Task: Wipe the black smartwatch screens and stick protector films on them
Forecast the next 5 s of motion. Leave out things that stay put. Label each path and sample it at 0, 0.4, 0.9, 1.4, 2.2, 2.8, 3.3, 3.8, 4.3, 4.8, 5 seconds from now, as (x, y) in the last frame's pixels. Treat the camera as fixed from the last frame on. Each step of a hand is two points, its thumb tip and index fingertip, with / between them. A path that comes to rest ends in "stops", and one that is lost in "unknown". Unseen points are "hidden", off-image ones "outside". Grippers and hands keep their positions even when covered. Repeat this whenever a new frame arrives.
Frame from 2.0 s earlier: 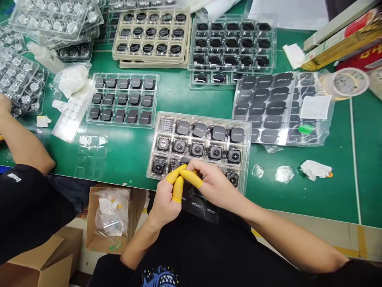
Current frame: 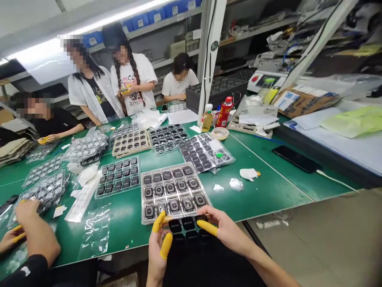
clear sheet of black protector films: (186, 229) (201, 237) (207, 232) (195, 236) (187, 237) (194, 210) (197, 210) (200, 213) (199, 216) (196, 213) (201, 218)
black square smartwatch: (193, 183) (193, 183) (193, 183) (193, 183) (194, 185) (184, 191) (194, 210) (198, 214) (195, 214) (194, 207) (190, 220)
left hand: (169, 232)/(165, 213) (185, 231)/(187, 231) (201, 235)/(188, 223) (179, 229)/(171, 225) (172, 225)/(177, 223) (187, 210)/(181, 196) (205, 227)/(194, 202) (209, 234)/(196, 209) (208, 233)/(195, 210) (202, 227)/(190, 209) (199, 233)/(186, 212)
right hand: (194, 225)/(198, 221) (202, 233)/(200, 221) (211, 223)/(208, 221) (199, 187)/(197, 186) (197, 184)/(191, 183) (188, 189)/(188, 190) (192, 206)/(194, 206) (193, 207)/(197, 211) (195, 208)/(195, 209) (203, 199)/(207, 202) (232, 178)/(236, 183)

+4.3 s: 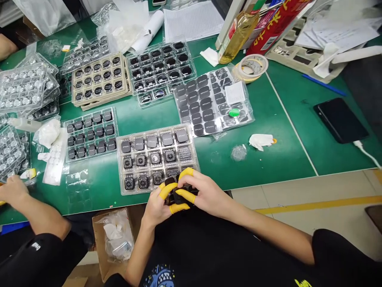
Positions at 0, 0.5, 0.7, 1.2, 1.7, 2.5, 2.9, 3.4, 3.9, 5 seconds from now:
clear sheet of black protector films: (182, 191) (179, 192) (183, 196) (190, 196) (187, 186) (180, 189) (181, 191) (183, 194) (184, 195) (180, 194)
black square smartwatch: (177, 195) (177, 196) (170, 200) (175, 198) (177, 190) (175, 186) (175, 186) (173, 184) (170, 183) (170, 179)
white wiping cloth: (261, 141) (261, 141) (261, 141) (261, 137) (275, 128) (169, 182) (168, 182) (169, 179) (162, 183) (168, 176)
left hand: (188, 209)/(178, 185) (183, 210)/(173, 186) (178, 215)/(168, 188) (182, 212)/(171, 187) (185, 208)/(175, 179) (183, 202)/(175, 175) (181, 203)/(174, 175) (178, 201)/(173, 176) (175, 202)/(170, 175) (174, 194)/(169, 170)
right hand: (179, 189)/(179, 189) (191, 195)/(195, 198) (235, 153)/(238, 158) (255, 141)/(255, 135) (270, 134)/(275, 131) (177, 182)/(170, 183) (176, 179)/(168, 183) (176, 175)/(172, 177) (168, 177)/(162, 179) (177, 171)/(172, 175)

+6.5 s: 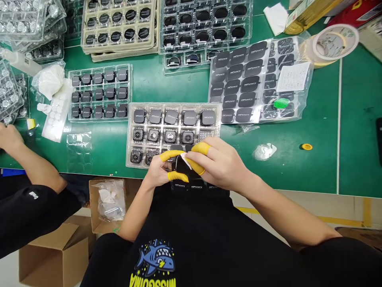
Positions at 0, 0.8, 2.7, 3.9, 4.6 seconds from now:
clear sheet of black protector films: (192, 179) (197, 169) (194, 164) (177, 162) (206, 161)
black square smartwatch: (183, 165) (179, 165) (178, 161) (172, 171) (193, 166)
white wiping cloth: (186, 159) (205, 163) hidden (173, 171) (196, 173)
left hand: (185, 184)/(184, 155) (178, 188)/(181, 155) (184, 179)/(179, 150) (184, 182)/(171, 161) (202, 174)/(186, 154)
right hand: (191, 157)/(186, 158) (210, 160)/(203, 160) unknown

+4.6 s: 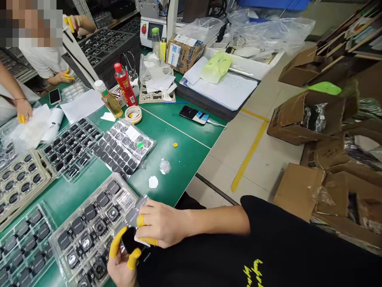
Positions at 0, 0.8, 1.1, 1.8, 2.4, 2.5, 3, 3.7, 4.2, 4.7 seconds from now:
clear sheet of black protector films: (138, 223) (137, 243) (125, 260) (132, 269) (130, 248) (129, 253) (126, 257) (128, 260) (133, 258) (133, 258)
black square smartwatch: (131, 241) (128, 273) (119, 286) (117, 276) (118, 261) (113, 264) (110, 263) (113, 263) (116, 260) (118, 259)
white wiping cloth: (142, 240) (178, 156) stops
single black protector film: hidden (129, 237) (120, 250) (118, 249) (94, 255) (86, 261) (88, 258) (101, 264) (101, 269) (101, 271)
left hand: (137, 243)/(122, 235) outside/(122, 260) outside/(111, 270) outside/(116, 259) outside/(114, 249) outside/(109, 248) outside/(106, 251) outside/(108, 249) outside/(113, 245) (132, 281)/(112, 248)
right hand: (141, 239)/(137, 235) (144, 200)/(137, 196) (130, 225)/(122, 226) (136, 239)/(138, 253) (110, 248)/(110, 248) (97, 265)/(101, 259) (89, 268)/(99, 261) (100, 268)/(106, 263) (98, 272)/(105, 264) (97, 271)/(104, 265)

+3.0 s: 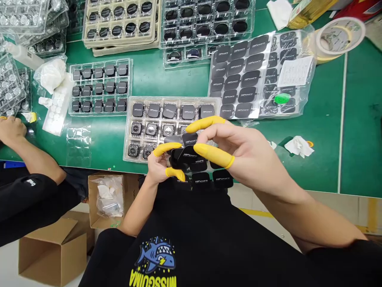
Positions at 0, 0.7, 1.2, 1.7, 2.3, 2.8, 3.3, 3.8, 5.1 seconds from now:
clear sheet of black protector films: (200, 170) (200, 174) (200, 175) (199, 176) (197, 179) (188, 176) (186, 180) stops
single black protector film: (190, 140) (186, 155) (182, 157) (182, 158) (180, 162) stops
right hand: (189, 149)/(197, 152) (186, 156)/(190, 158) (182, 157)/(187, 158) (181, 156)/(186, 157) (181, 156)/(184, 159) (170, 169)/(179, 155) (178, 155)/(176, 154) (174, 166)/(174, 155) (174, 161)/(179, 157)

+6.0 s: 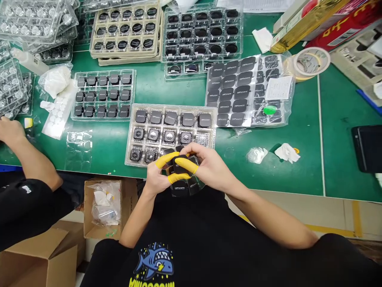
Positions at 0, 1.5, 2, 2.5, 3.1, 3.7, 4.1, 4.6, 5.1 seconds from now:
clear sheet of black protector films: (185, 180) (185, 166) (176, 177) (169, 177) (170, 162) (181, 164) (184, 158) (191, 158) (191, 159)
black square smartwatch: (181, 165) (205, 139) hidden hidden hidden (202, 139) stops
black square smartwatch: (186, 138) (186, 138) (186, 138) (185, 137) (183, 149) (182, 174) (187, 165) (183, 165) (182, 165)
single black protector film: (181, 165) (205, 139) hidden hidden hidden (202, 139) stops
left hand: (188, 180)/(178, 155) (176, 172)/(177, 164) (161, 176)/(164, 173) (155, 175)/(158, 172) (162, 167)/(166, 157) (186, 187)/(182, 160) (187, 178)/(182, 158) (184, 175)/(176, 157) (181, 175)/(172, 157)
right hand: (177, 161)/(181, 160) (212, 138)/(210, 136) (189, 137)/(190, 135) (185, 142)/(181, 134) (185, 149)/(186, 141) (181, 174)/(181, 168) (190, 164)/(183, 167) (265, 151)/(264, 153) (288, 150)/(286, 143)

